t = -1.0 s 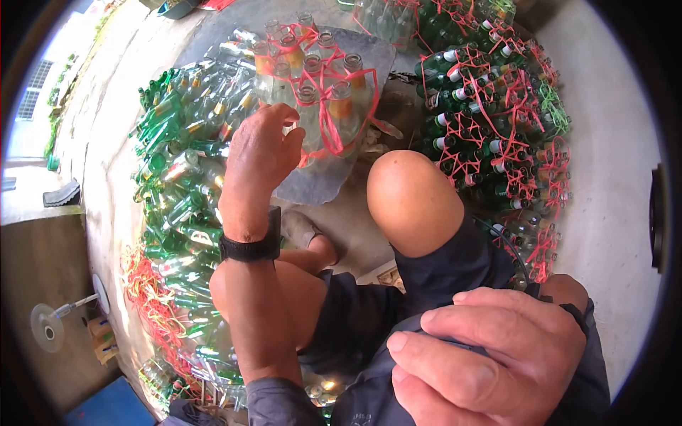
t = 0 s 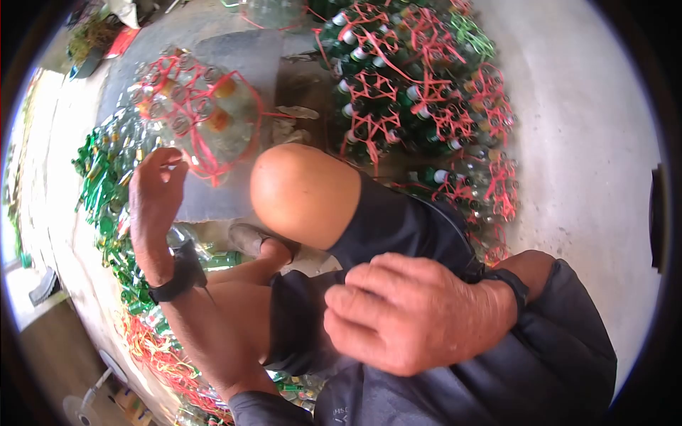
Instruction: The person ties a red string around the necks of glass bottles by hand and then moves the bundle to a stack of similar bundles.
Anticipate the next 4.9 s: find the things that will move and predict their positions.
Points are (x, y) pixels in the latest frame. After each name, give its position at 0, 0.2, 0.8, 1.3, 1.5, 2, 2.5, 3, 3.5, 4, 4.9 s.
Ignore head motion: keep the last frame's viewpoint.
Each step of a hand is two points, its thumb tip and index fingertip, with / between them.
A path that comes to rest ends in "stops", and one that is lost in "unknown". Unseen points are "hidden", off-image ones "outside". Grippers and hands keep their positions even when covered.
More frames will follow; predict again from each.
left hand: (180, 165)/(176, 154) (174, 163)/(172, 154) (165, 160)/(161, 153) (160, 158)/(157, 151) (160, 162)/(155, 154) (166, 163)/(160, 158) (167, 163)/(163, 160) stops
right hand: (360, 334)/(352, 321) (380, 306)/(371, 293) (523, 168)/(516, 161) (516, 219)/(513, 213) (494, 243)/(498, 236) (477, 242)/(489, 240) (486, 242)/(496, 231) (501, 204)/(511, 185) (496, 178)/(509, 155) (466, 156)/(469, 128) (459, 109)/(468, 77)

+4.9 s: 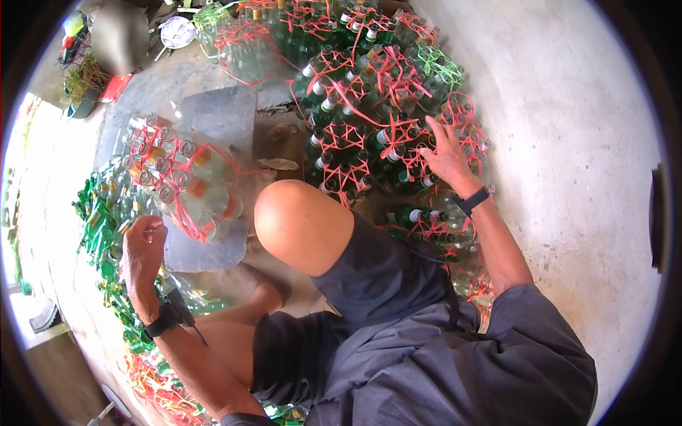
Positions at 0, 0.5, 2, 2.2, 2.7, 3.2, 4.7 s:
left hand: (161, 227)/(157, 220) (163, 229)/(161, 220) (164, 228)/(162, 219) (164, 228)/(161, 219) (165, 229)/(160, 220) (166, 228)/(162, 219) (167, 322)/(159, 310)
right hand: (424, 148)/(429, 115) (421, 156)/(423, 121) (409, 176)/(411, 154) (408, 177)/(411, 155) (408, 178)/(411, 157) (408, 180)/(410, 157) (351, 181)/(328, 157)

